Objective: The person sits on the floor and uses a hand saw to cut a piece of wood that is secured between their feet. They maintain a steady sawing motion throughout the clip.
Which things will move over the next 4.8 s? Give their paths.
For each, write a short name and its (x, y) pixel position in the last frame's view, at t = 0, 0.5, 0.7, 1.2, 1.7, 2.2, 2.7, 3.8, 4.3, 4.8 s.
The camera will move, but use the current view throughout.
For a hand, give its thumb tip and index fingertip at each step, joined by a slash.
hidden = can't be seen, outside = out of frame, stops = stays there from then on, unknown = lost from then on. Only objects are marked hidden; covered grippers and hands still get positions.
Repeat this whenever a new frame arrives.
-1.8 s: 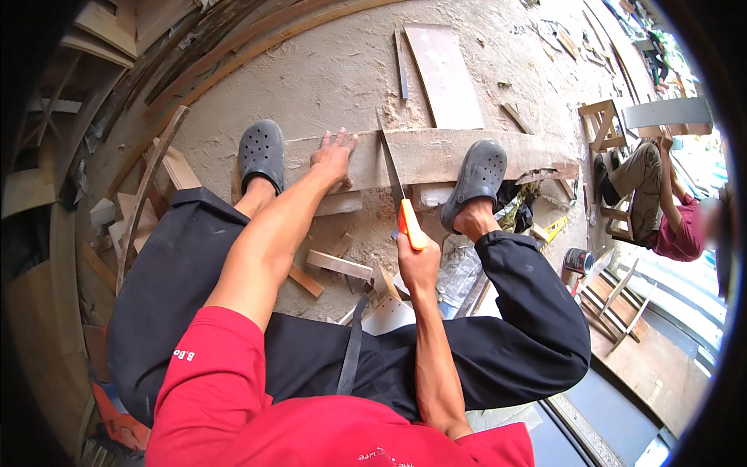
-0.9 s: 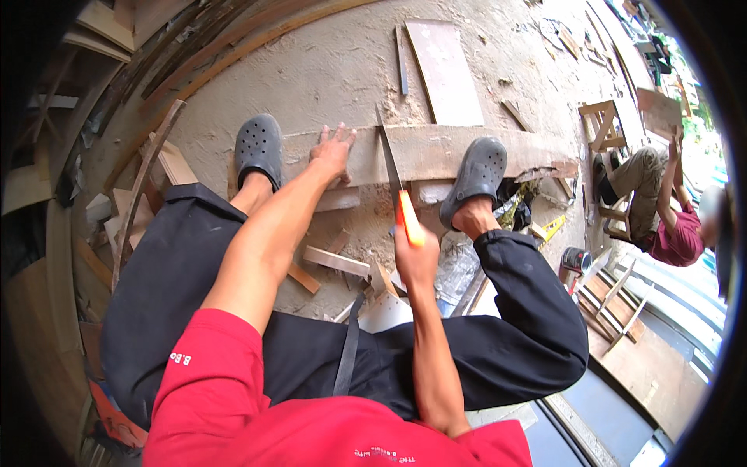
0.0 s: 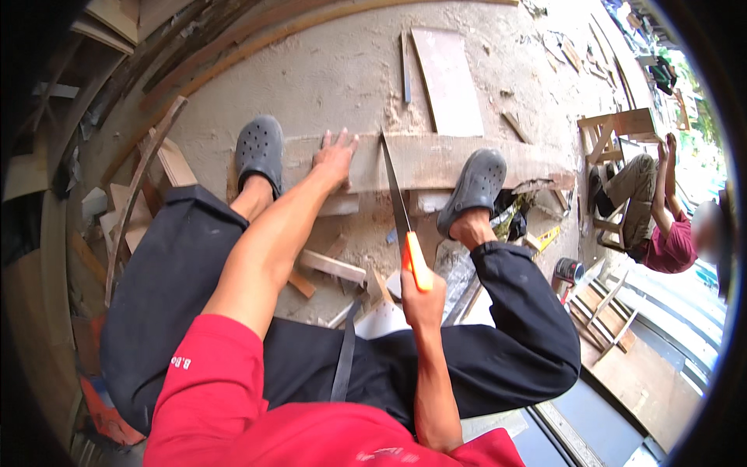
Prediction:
hand saw with orange-yellow handle: (407, 225) (403, 216) (410, 217) (439, 261) (462, 244) (452, 241) (440, 237) (443, 238) (432, 237) (425, 222)
left hand: (346, 189)/(358, 137) (347, 189)/(358, 138) (350, 191)/(360, 139) (356, 176)/(352, 134) (392, 178)/(401, 151) (377, 141)/(371, 137) (373, 134)/(371, 134) (354, 134)/(356, 119) (372, 152)/(364, 128) (368, 158)/(365, 126)
right hand: (406, 263)/(406, 268) (405, 262)/(409, 270) (407, 262)/(408, 271) (437, 314)/(441, 313) (449, 290)/(446, 295) (441, 285)/(440, 295) (431, 279)/(430, 288) (432, 278)/(429, 288) (425, 279)/(423, 291) (420, 261)/(419, 277)

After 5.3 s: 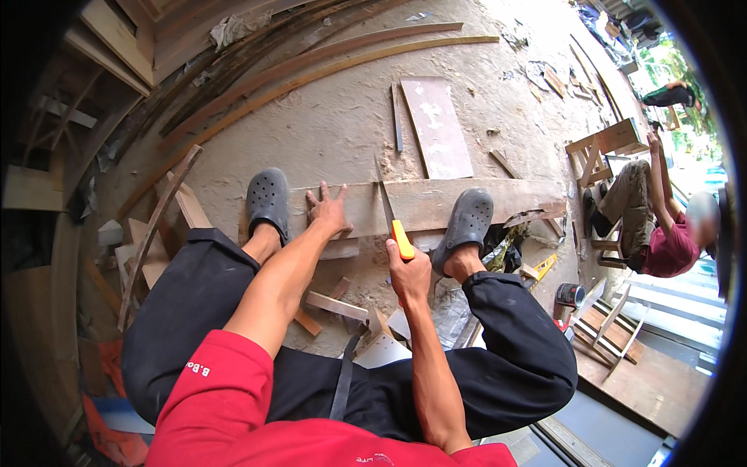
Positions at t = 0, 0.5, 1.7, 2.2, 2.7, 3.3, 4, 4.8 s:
hand saw with orange-yellow handle: (392, 216) (392, 221) (393, 242) (391, 237) (391, 245) (397, 268) (405, 252) (391, 257)
right hand: (390, 241)/(395, 258) (390, 246)/(394, 264) (389, 272)/(393, 285) (387, 266)/(391, 282) (391, 278)/(394, 290) (394, 299)/(396, 308) (409, 282)/(408, 290) (389, 294)/(392, 303)

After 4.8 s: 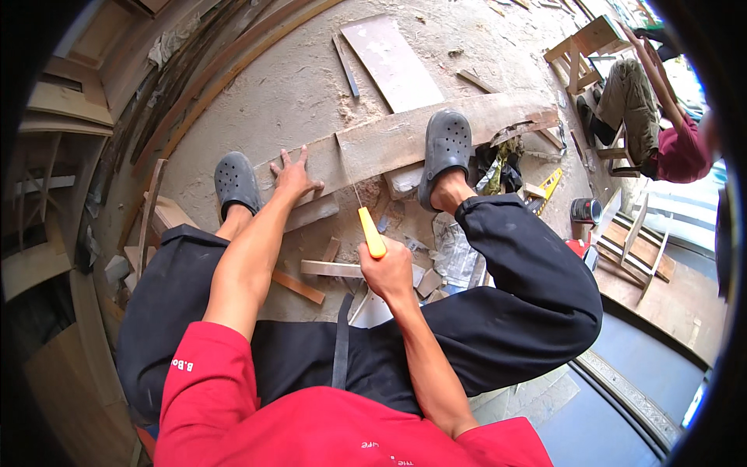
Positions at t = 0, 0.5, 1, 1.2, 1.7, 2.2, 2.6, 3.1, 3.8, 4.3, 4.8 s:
hand saw with orange-yellow handle: (360, 203) (364, 198) (361, 185) (380, 213) (356, 164) (351, 174) (351, 165) (358, 179) (354, 164) (358, 174) (362, 184)
left hand: (319, 187)/(304, 144) (322, 188)/(304, 145) (326, 189)/(309, 146) (325, 187)/(307, 148) (329, 201)/(321, 187) (328, 209)/(316, 175) (331, 206)/(324, 173) (339, 210)/(324, 174) stops
right hand: (367, 243)/(374, 251) (368, 239)/(375, 246) (372, 232)/(379, 238) (388, 249)/(393, 257) (366, 190)/(370, 195) (348, 206)/(362, 212) (352, 199)/(363, 212) (361, 213)/(370, 225) (360, 199)/(370, 213) (363, 212)/(371, 224) (371, 225)/(377, 240)

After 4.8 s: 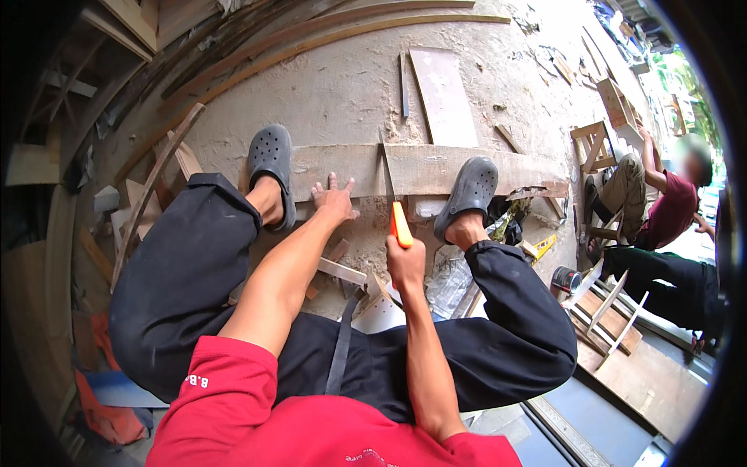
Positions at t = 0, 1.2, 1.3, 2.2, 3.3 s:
hand saw with orange-yellow handle: (394, 198) (395, 202) (397, 239) (400, 227) (402, 225)
right hand: (392, 238)/(392, 253) (393, 243)/(394, 256) (392, 270)/(395, 280) (397, 266)/(398, 277) (398, 264)/(400, 275)

